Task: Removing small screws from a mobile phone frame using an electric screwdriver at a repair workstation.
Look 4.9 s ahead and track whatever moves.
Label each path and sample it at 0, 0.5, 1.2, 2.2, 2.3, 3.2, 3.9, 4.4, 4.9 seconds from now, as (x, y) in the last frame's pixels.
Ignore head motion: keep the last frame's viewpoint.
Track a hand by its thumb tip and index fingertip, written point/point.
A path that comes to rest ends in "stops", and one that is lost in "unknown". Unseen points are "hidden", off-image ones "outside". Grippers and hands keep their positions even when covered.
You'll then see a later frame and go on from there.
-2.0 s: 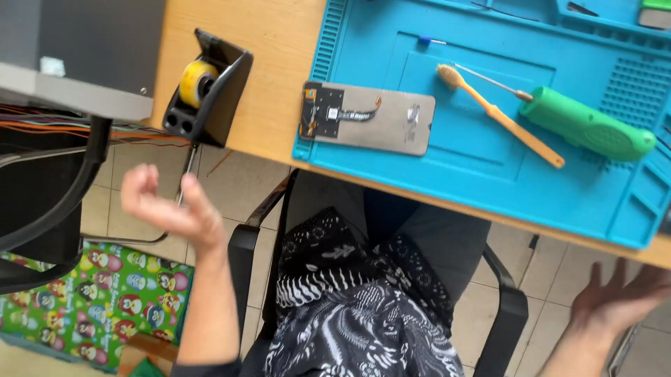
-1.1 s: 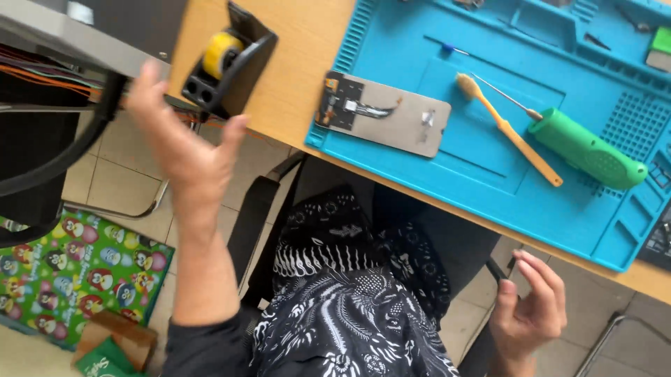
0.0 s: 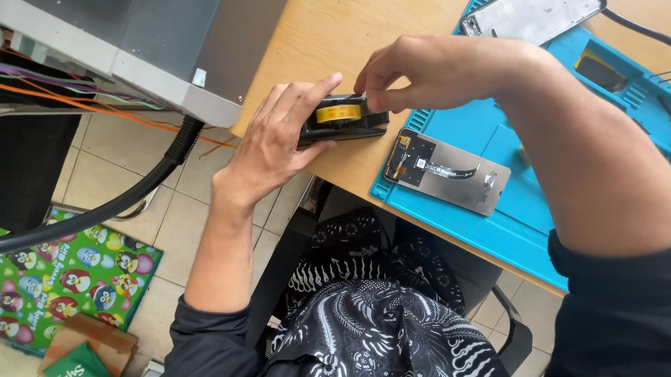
black tape dispenser with yellow roll: (344, 117) (345, 118) (343, 117) (327, 118) stops
phone display panel with flex cable: (448, 173) (448, 173) (448, 173) (448, 173) (448, 173) (444, 173) (460, 185) (514, 240) (523, 256)
left hand: (331, 142)/(336, 76) (331, 141)/(338, 82) (331, 142)/(336, 82) (400, 166)/(407, 133) (437, 189)/(438, 155) (404, 175)/(398, 138) (404, 177)/(363, 133) (457, 245)/(424, 198) (465, 275)/(463, 268)
right hand: (376, 102)/(362, 102) (395, 104)/(400, 112) (407, 86)/(401, 82) (462, 129)/(453, 133) (474, 164)/(464, 165) (464, 204)/(491, 167) (531, 247)/(613, 230) (469, 254)/(474, 242) (488, 276)/(497, 263)

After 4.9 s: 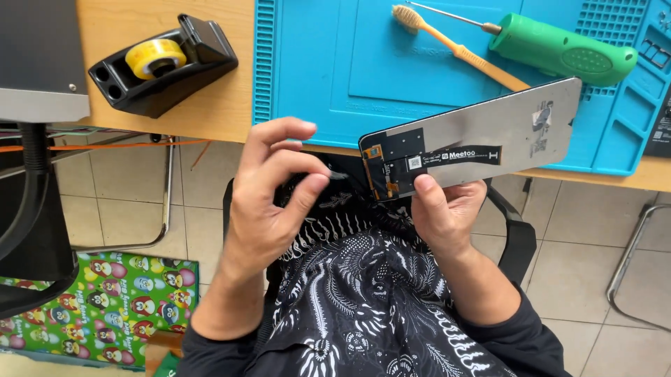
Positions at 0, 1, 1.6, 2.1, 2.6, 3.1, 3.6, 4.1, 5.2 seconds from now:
phone display panel with flex cable: (470, 141) (473, 143) (476, 146) (473, 152) (469, 153) (476, 146) (488, 158) (444, 205) (442, 196)
small piece of clear tape: (338, 175) hidden hidden hidden hidden hidden (376, 115) (363, 102) hidden
left hand: (324, 178)/(326, 171) (387, 180)/(364, 179) (375, 172)/(357, 174) (381, 175)/(358, 170) (383, 169)/(358, 170) (362, 177)/(331, 120) (400, 187)/(367, 127) (364, 208)/(318, 118) (431, 210)/(434, 204)
right hand: (426, 177)/(432, 159) (422, 177)/(424, 185) (423, 179)/(429, 188) (418, 181)/(430, 207) (414, 184)/(422, 202) (437, 180)/(434, 161) (445, 185)/(445, 160) (637, 262)/(664, 174) (443, 198)/(438, 189)

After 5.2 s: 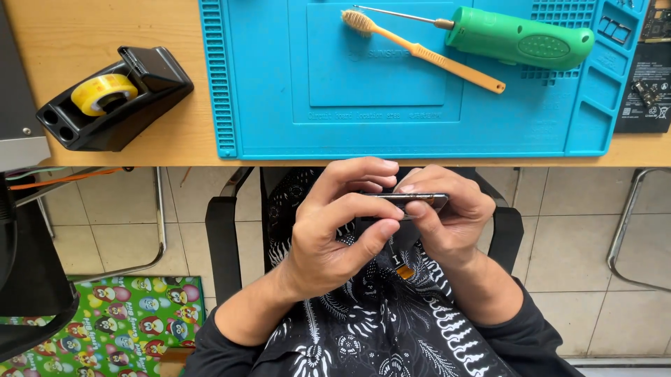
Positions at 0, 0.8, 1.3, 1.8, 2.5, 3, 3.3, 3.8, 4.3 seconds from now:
phone display panel with flex cable: (409, 201) (399, 196) (391, 213) (390, 217) (390, 188) (386, 179) (389, 176) (393, 171) (399, 169)
left hand: (393, 222)/(397, 214) (385, 204)/(388, 199) (341, 204)/(358, 200) (336, 201)/(347, 199) (386, 192)/(387, 195) (385, 180)/(384, 182) (387, 179)/(385, 181) (388, 177)/(380, 177) (404, 170)/(372, 181)
right hand: (411, 203)/(407, 193) (406, 203)/(400, 187) (422, 188)/(408, 174) (430, 183)/(417, 170) (422, 181)/(406, 165) (409, 182)/(402, 161) (407, 176)/(405, 158) (409, 174)/(408, 157) (419, 172)/(420, 155)

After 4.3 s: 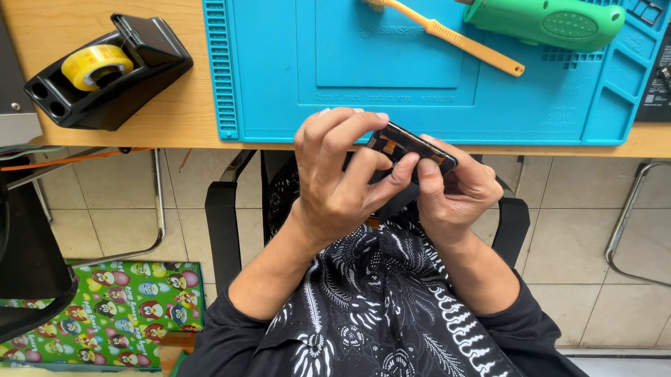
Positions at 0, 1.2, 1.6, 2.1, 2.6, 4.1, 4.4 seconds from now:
black tape dispenser with yellow roll: (107, 74) (107, 74) (107, 74) (107, 74) (107, 74) outside outside
phone display panel with flex cable: (409, 154) (413, 241) (415, 263) (404, 267) (402, 226) (201, 19) outside
left hand: (415, 154)/(380, 166) (410, 244)/(417, 204) (399, 271)/(402, 256) (404, 304)/(410, 276) (405, 223)/(412, 217) (67, 19)/outside (16, 47)/outside
right hand: (429, 158)/(430, 140) (431, 210)/(437, 196) (446, 245)/(454, 220) (411, 270)/(415, 263) (432, 231)/(413, 221) outside outside

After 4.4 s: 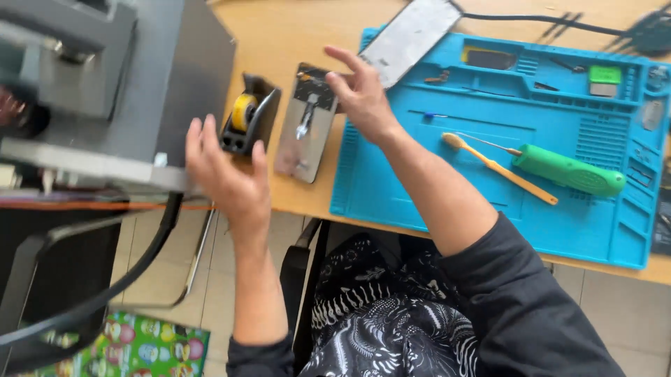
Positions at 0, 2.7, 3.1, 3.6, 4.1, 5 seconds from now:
phone display panel with flex cable: (307, 123) (287, 139) (287, 139) (287, 139) (287, 139) hidden
gray phone frame with black rim: (411, 39) (428, 41) (414, 62) (343, 206) (339, 322) (346, 339)
green electric screwdriver: (569, 172) (569, 172) (565, 166) (577, 273) (461, 354) (465, 361)
left hand: (256, 143)/(210, 120) (420, 76)/(396, 17) (426, 86)/(368, 30) (338, 229)/(334, 205) (336, 335)/(370, 269) (335, 324)/(372, 278)
right hand: (328, 75)/(321, 48) outside (526, 189)/(536, 143) (592, 290)/(570, 235) (443, 375)/(450, 331) (443, 368)/(449, 339)

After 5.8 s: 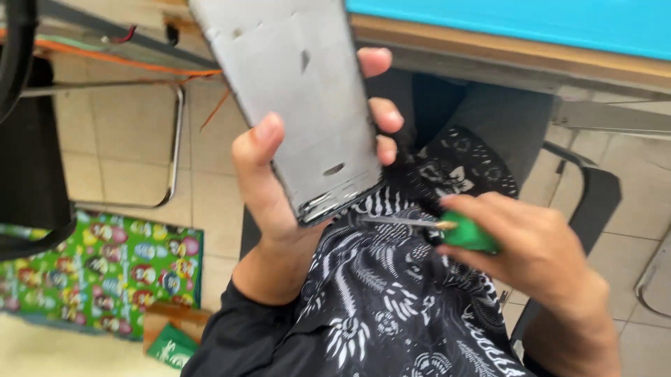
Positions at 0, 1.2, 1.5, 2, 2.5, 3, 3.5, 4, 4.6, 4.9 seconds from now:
gray phone frame with black rim: (299, 99) (349, 99) (350, 101) (357, 101) (361, 103) (358, 104) (368, 101) (264, 64) (298, 95) (307, 114)
green electric screwdriver: (469, 231) (450, 230) (438, 235) (449, 232) (456, 226) (455, 228) (463, 228) (506, 197) (498, 231) (461, 231)
left hand: (273, 119)/(352, 51) (316, 111)/(405, 69) (318, 116)/(409, 73) (323, 110)/(411, 71) (328, 114)/(419, 78) (333, 120)/(412, 78) (351, 128)/(386, 65) (239, 94)/(297, 18) (267, 141)/(357, 59) (293, 193)/(378, 95)
right hand: (440, 251)/(446, 204) (421, 243)/(428, 193) (410, 251)/(416, 197) (421, 242)/(429, 192) (429, 235)/(439, 187) (429, 238)/(437, 190) (436, 230)/(446, 190) (517, 197)/(551, 108) (462, 248)/(535, 162) (436, 249)/(444, 197)

